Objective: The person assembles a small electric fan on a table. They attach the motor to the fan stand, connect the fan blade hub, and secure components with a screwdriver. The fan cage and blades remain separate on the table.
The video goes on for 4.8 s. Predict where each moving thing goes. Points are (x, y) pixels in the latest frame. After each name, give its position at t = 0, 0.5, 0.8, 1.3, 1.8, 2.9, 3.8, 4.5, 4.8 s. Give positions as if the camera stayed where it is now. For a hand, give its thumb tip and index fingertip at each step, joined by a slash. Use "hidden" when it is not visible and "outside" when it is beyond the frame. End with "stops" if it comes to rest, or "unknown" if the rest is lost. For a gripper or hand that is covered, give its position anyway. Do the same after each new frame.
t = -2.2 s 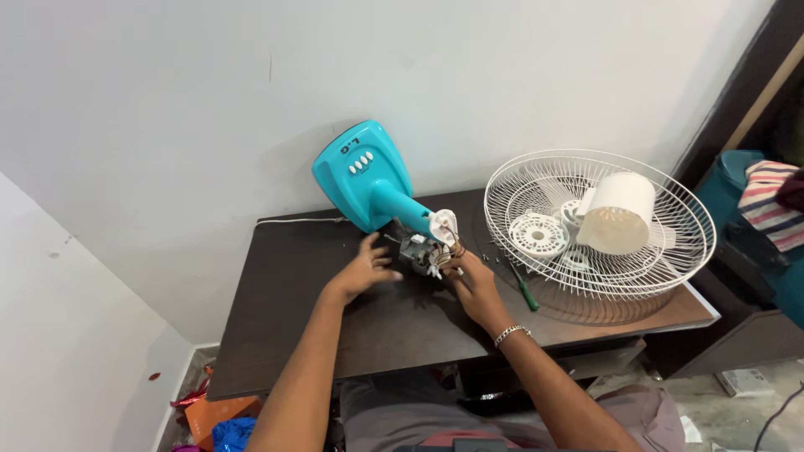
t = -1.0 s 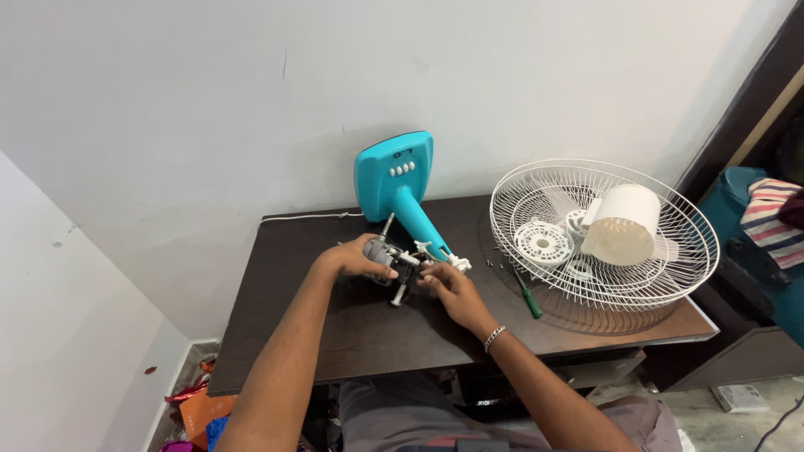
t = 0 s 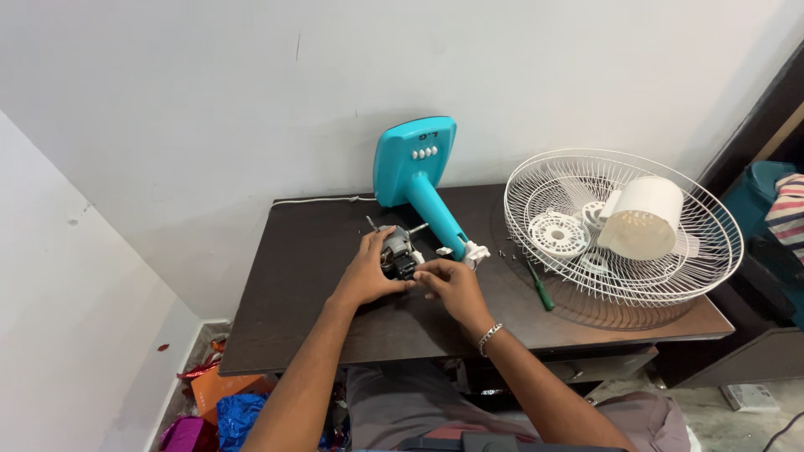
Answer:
green-handled screwdriver: (539, 285) (539, 285) (539, 285) (539, 285) (539, 285) (539, 285) (523, 284) (440, 276) (440, 277)
left hand: (413, 287)/(392, 226) (418, 291)/(398, 232) (418, 293)/(402, 237) (418, 295)/(405, 239) (418, 297)/(405, 240) (418, 290)/(401, 236) (400, 256)/(407, 237) (407, 262)/(402, 238) (408, 261)/(402, 238)
right hand: (419, 276)/(416, 274) (413, 266)/(414, 259) (412, 269)/(414, 262) (411, 271)/(412, 264) (413, 269)/(413, 262) (433, 262)/(444, 265) (529, 287)/(529, 277) (436, 282)/(441, 268) (435, 281)/(439, 269)

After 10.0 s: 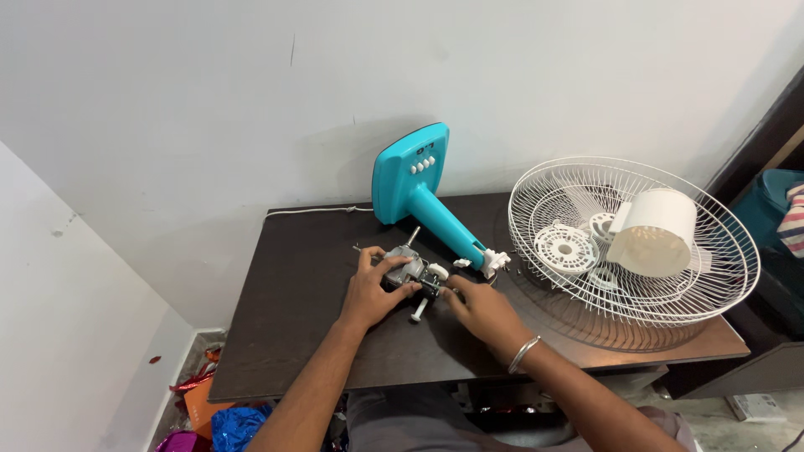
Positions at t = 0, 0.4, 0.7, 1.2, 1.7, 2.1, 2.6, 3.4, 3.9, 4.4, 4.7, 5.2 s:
left hand: (419, 289)/(407, 258) (418, 289)/(406, 257) (420, 290)/(408, 259) (418, 293)/(408, 263) (421, 292)/(412, 261) (422, 291)/(421, 272) (423, 290)/(421, 278) stops
right hand: (445, 296)/(450, 298) (446, 297)/(451, 297) (444, 298)/(453, 293) (448, 293)/(442, 298) (443, 298)/(446, 289) (446, 297)/(443, 284) (446, 293)/(448, 297) (456, 316)/(452, 285) (459, 301)/(459, 303) (456, 304)/(465, 300) (451, 301)/(453, 302) (453, 297)/(462, 295)

